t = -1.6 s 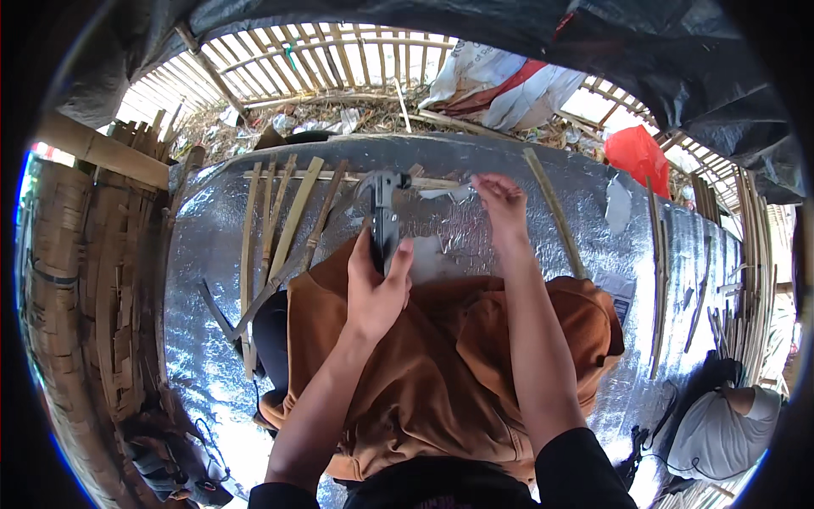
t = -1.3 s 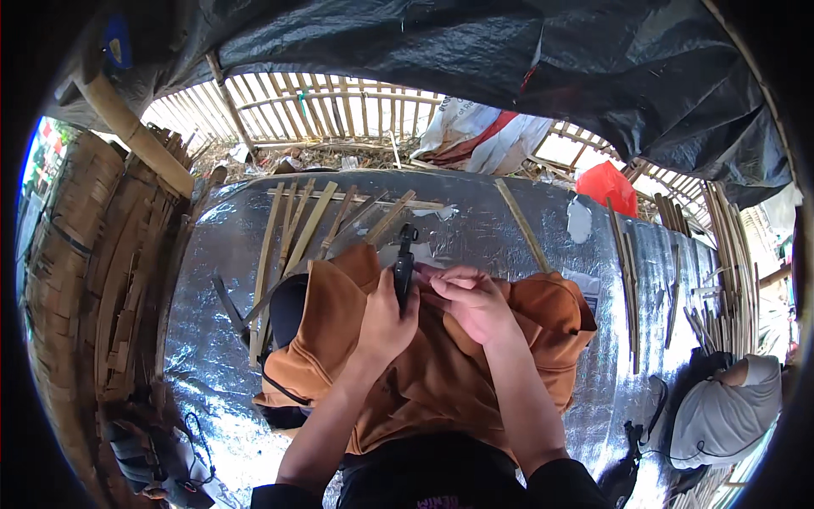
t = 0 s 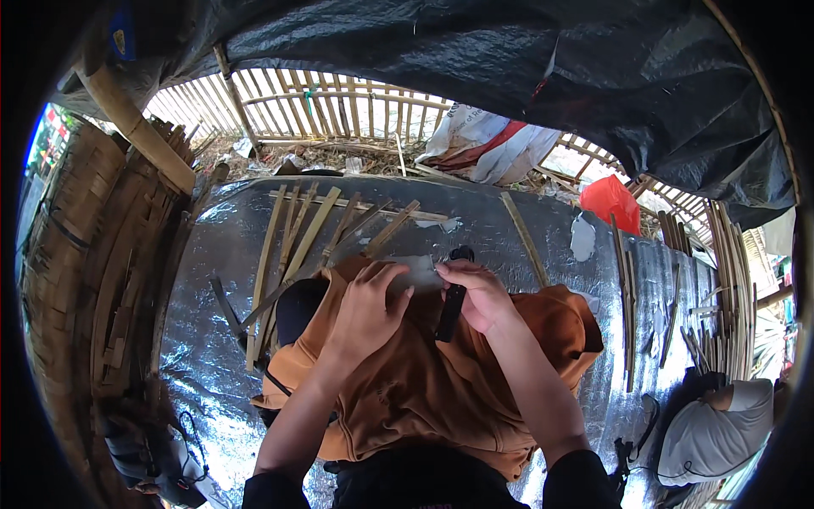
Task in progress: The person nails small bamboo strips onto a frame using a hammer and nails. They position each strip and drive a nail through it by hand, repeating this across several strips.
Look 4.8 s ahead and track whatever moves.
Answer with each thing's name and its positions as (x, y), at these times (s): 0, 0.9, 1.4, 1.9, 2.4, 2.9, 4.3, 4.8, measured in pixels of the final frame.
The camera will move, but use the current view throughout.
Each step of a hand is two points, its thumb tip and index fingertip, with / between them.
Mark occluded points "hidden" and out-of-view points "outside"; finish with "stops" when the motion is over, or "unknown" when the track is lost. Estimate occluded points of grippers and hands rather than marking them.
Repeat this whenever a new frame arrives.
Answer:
black claw hammer: (454, 293) (460, 303) (459, 303) (450, 307) (447, 307) (447, 308) (460, 229) (471, 245)
small metal nail: (436, 266) (442, 273) (445, 269) (439, 279) (433, 290) hidden hidden hidden
left hand: (408, 294)/(403, 273) (424, 352)/(422, 323) outside/(607, 488) (437, 263)/(435, 256) (428, 287)/(425, 284) (426, 284)/(428, 279) (407, 216)/(408, 217) (416, 225)/(414, 219)
right hand: (441, 266)/(442, 268) (444, 283)/(441, 282) (455, 277)/(453, 275) (449, 282)/(445, 280) (426, 298)/(426, 296) (428, 300)/(426, 293) (448, 213)/(459, 199) outside/(239, 481)

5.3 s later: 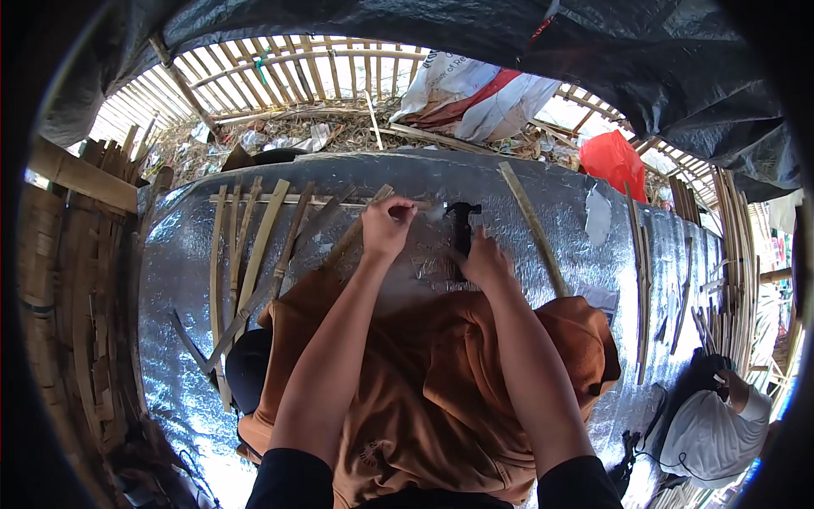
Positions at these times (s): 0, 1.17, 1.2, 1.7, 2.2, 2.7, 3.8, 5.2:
black claw hammer: (462, 237) (454, 232) (453, 233) (455, 232) (460, 232) (445, 206) (434, 201) (427, 212)
right hand: (453, 245)/(476, 225) (453, 247)/(465, 228) (453, 247)/(465, 227) (443, 251)/(466, 224) (452, 241)/(474, 220) (445, 221)/(456, 207) (431, 228)/(447, 207) (428, 233)/(443, 214)

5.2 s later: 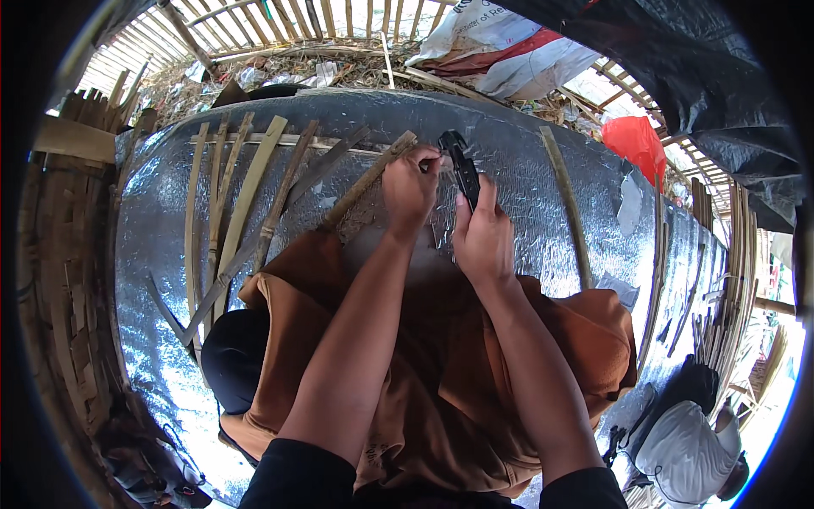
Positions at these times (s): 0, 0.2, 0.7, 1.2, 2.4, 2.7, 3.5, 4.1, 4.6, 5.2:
black claw hammer: (464, 172) (465, 178) (471, 167) (480, 163) (466, 175) (463, 177) (471, 173) (478, 163) (478, 167) (473, 170)

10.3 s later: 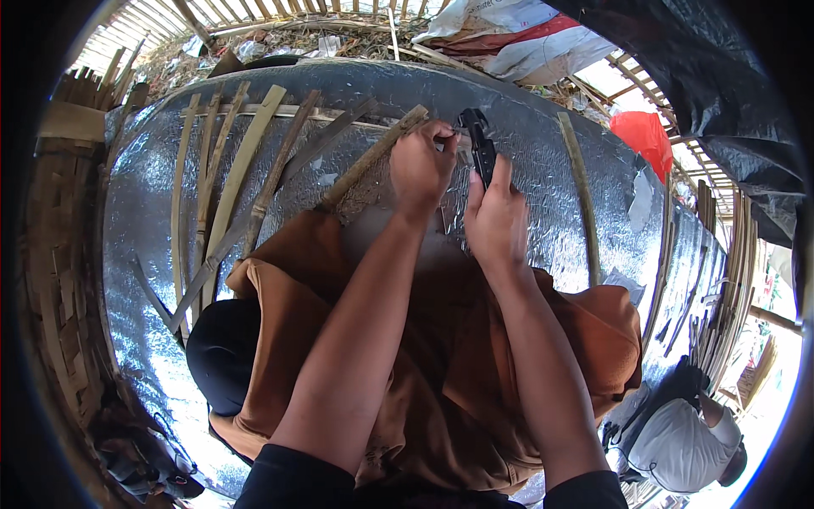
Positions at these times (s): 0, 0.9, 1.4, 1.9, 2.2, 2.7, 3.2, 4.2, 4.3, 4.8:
right hand: (474, 179)/(493, 160) (478, 173)/(501, 152) (480, 174)/(504, 155) (477, 179)/(497, 165) (480, 174)/(502, 157) (474, 180)/(498, 159) (478, 179)/(498, 161) (487, 167)/(507, 151) (484, 168)/(501, 153) (477, 181)/(494, 163)

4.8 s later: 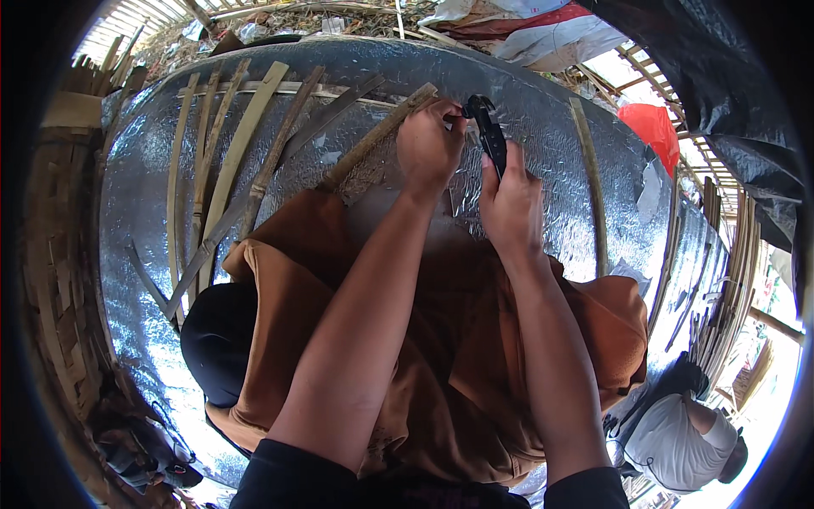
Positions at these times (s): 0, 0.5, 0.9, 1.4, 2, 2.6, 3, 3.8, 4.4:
black claw hammer: (491, 137) (492, 138) (502, 132) (498, 134) (494, 137) (505, 128) (500, 135) (492, 138) (500, 130)

